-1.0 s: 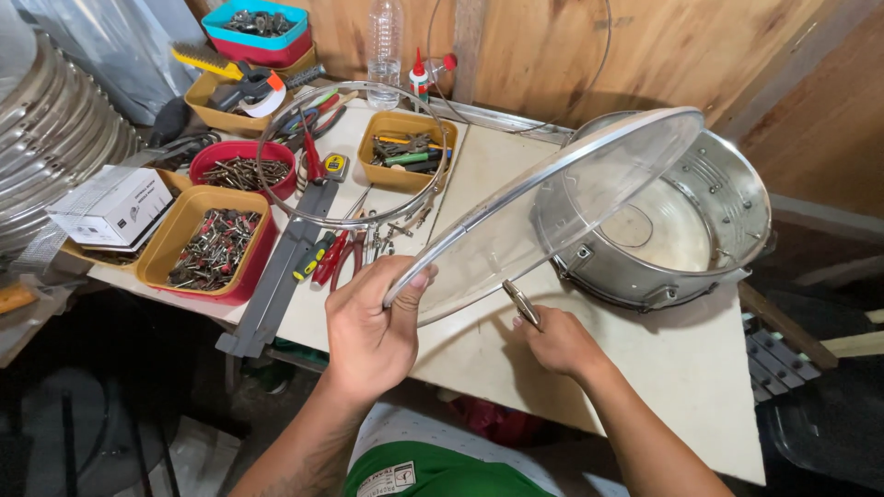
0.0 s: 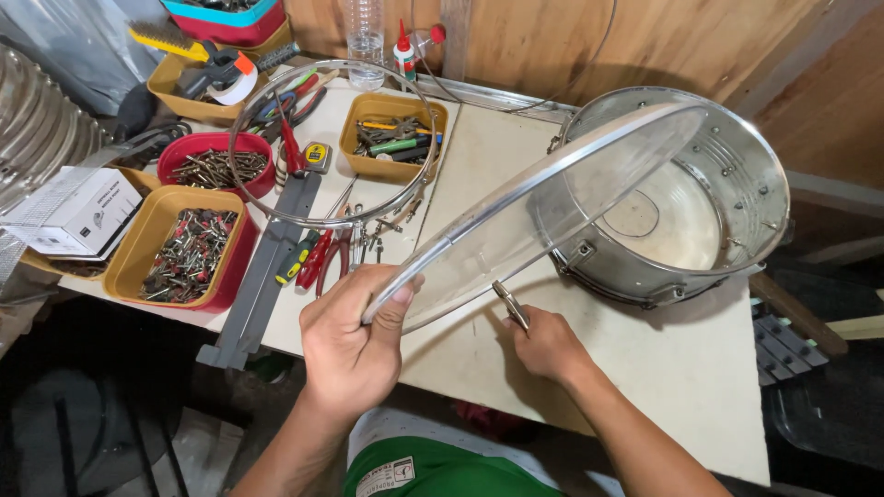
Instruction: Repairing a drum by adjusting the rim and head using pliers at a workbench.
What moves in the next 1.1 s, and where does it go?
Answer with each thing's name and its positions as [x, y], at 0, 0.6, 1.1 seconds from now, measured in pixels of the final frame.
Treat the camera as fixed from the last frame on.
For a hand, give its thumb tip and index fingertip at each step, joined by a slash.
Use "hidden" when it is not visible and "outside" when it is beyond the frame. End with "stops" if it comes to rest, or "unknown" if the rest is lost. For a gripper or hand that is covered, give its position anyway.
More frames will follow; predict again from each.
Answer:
clear drum head with metal rim: [536, 221] [511, 199] [516, 198]
metal pliers: [512, 306] [496, 290] [506, 292]
right hand: [513, 322]/[513, 330] [496, 310]/[503, 320] [506, 313]/[516, 327]

